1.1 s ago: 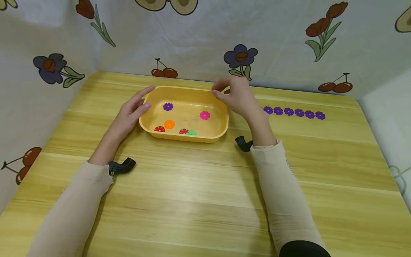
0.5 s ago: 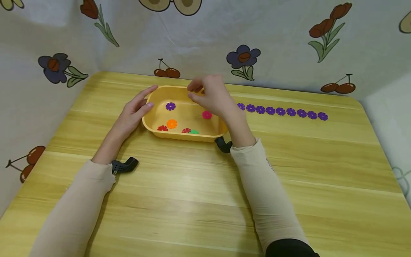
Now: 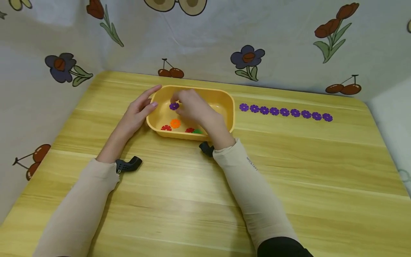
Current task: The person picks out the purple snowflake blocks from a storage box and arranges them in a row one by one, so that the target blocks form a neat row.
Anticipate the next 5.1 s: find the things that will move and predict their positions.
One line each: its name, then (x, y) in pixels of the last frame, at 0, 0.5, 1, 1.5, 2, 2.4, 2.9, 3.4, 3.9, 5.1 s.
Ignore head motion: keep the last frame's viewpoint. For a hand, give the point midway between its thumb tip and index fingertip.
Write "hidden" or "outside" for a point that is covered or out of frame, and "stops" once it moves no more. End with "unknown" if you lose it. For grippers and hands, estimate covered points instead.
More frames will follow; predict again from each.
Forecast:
purple snowflake block: (174, 106) (180, 112) (182, 114) (182, 113) (185, 108) (194, 103) (213, 97) (230, 95) (256, 97) (337, 109)
right hand: (175, 107) (182, 114) (182, 115) (184, 114) (186, 109) (196, 105) (216, 99) (233, 96) (261, 97) (340, 108)

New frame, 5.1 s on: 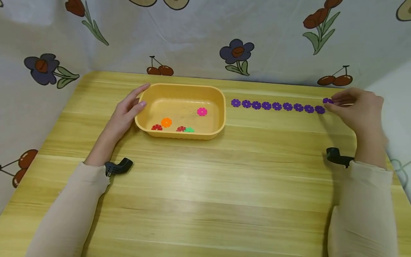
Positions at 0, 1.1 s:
purple snowflake block: (328, 101) (330, 110)

